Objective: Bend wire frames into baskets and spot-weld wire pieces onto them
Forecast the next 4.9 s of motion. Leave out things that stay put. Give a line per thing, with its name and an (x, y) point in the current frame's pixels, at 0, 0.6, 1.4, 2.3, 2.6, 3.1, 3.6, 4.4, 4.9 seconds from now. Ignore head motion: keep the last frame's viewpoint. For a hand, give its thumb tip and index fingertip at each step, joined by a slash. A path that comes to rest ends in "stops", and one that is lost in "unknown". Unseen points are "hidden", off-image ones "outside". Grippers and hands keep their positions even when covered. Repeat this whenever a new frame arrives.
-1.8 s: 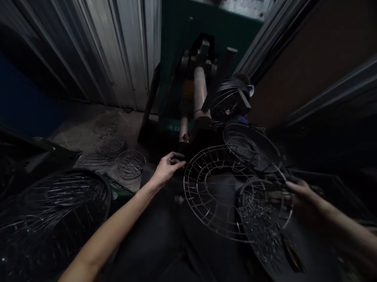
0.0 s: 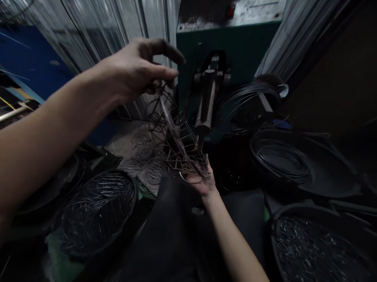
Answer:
round wire basket with barred base: (178, 137) (183, 132) (180, 152) (180, 151) (181, 143) (175, 150) stops
left hand: (179, 76)/(185, 61) (201, 70)/(205, 60) (150, 112)/(148, 104) (154, 110)/(152, 103) (155, 102)/(153, 96) (142, 126)/(142, 118) (143, 127)/(140, 118) (141, 130)/(138, 122) (141, 130)/(136, 122)
right hand: (204, 153)/(193, 153) (204, 157)/(192, 159) (220, 159)/(213, 158) (219, 158)/(210, 157) (219, 153)/(211, 152) (215, 154)/(211, 152) (214, 155)/(210, 152) (214, 152)/(207, 152) unknown

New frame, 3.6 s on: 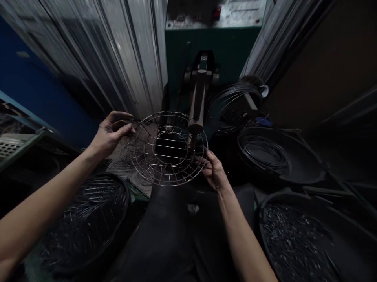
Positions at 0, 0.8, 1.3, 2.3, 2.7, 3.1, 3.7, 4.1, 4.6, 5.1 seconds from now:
round wire basket with barred base: (168, 148) (169, 148) (170, 148) (191, 190) (193, 183) (201, 190) (224, 190) (199, 243) (196, 222) (197, 222)
left hand: (134, 126)/(130, 117) (133, 129)/(129, 120) (132, 129)/(126, 121) (203, 177)/(207, 143) outside/(270, 217) unknown

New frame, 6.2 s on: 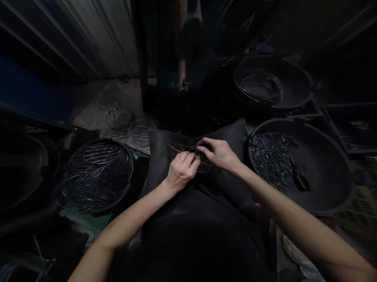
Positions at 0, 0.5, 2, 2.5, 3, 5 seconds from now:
round wire basket with barred base: (190, 156) (188, 157) (125, 231) (125, 231) hidden hidden
wire frame with open centre: hidden hidden (92, 116) (131, 136) (194, 154) (194, 144)
left hand: (196, 161)/(198, 159) (200, 158)/(201, 154) (92, 108)/(93, 105) (138, 129)/(136, 121) (167, 142)/(166, 133) (171, 136)/(167, 137)

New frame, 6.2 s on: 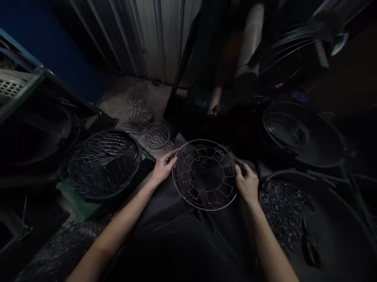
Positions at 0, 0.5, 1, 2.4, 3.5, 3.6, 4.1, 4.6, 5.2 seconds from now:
wire frame with open centre: (206, 174) (206, 174) (209, 179) (214, 198) (225, 199) (223, 199) (222, 203) (226, 202) (218, 196)
large plain wire ring: (205, 175) (206, 176) (208, 179) (213, 196) (226, 185) (224, 184) (223, 185) (223, 188) (218, 184)
left hand: (178, 158)/(179, 150) (177, 161)/(180, 154) (181, 161)/(178, 151) (208, 161)/(209, 162) (213, 171)/(213, 172) (214, 171)/(211, 173) (215, 174)/(213, 179) (230, 181)/(224, 177) (201, 167)/(188, 172)
right hand: (237, 165)/(235, 161) (236, 170)/(233, 165) (242, 178)/(239, 169) (252, 203)/(244, 189) (253, 188)/(239, 182) (252, 189)/(238, 182) (248, 191)/(235, 185) (243, 191)/(229, 180) (247, 199)/(239, 173)

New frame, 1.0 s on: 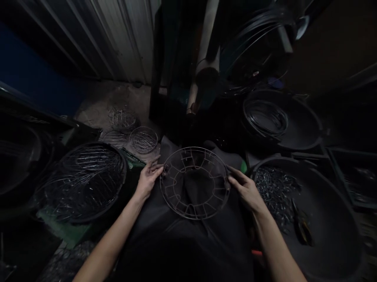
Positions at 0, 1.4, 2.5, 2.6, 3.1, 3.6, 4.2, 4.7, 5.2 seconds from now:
wire frame with open centre: (194, 183) (201, 203) (207, 207) (205, 208) (203, 213) (207, 212) (200, 205) (172, 183) (167, 168)
large plain wire ring: (194, 183) (201, 200) (208, 189) (207, 189) (205, 191) (205, 195) (200, 191) (172, 173) (166, 165)
left hand: (164, 168)/(161, 158) (189, 165)/(193, 165) (193, 178)/(194, 177) (193, 178)/(192, 179) (193, 182)/(195, 185) (208, 188)/(205, 182) (178, 176)/(168, 182) (136, 157)/(132, 166) (138, 140)/(139, 150)
right hand: (228, 175)/(225, 166) (239, 200)/(232, 186) (234, 190)/(223, 183) (233, 191)/(222, 183) (230, 195)/(219, 186) (225, 195)/(212, 183) (230, 202)/(221, 174) (207, 181)/(198, 166) (193, 158)/(187, 151)

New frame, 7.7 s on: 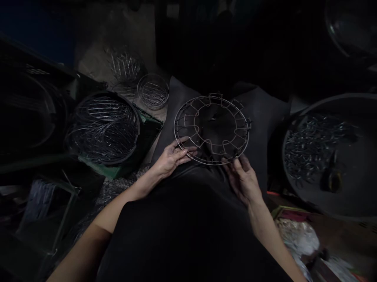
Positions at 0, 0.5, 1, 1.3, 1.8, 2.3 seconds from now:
wire frame with open centre: (213, 128) (216, 127) (215, 131) (213, 130) (216, 130) (208, 136)
right hand: (233, 158)/(236, 151) (217, 164)/(231, 151) (215, 166)/(233, 152) (214, 167)/(232, 152) (219, 166)/(236, 152) (224, 165)/(230, 149)

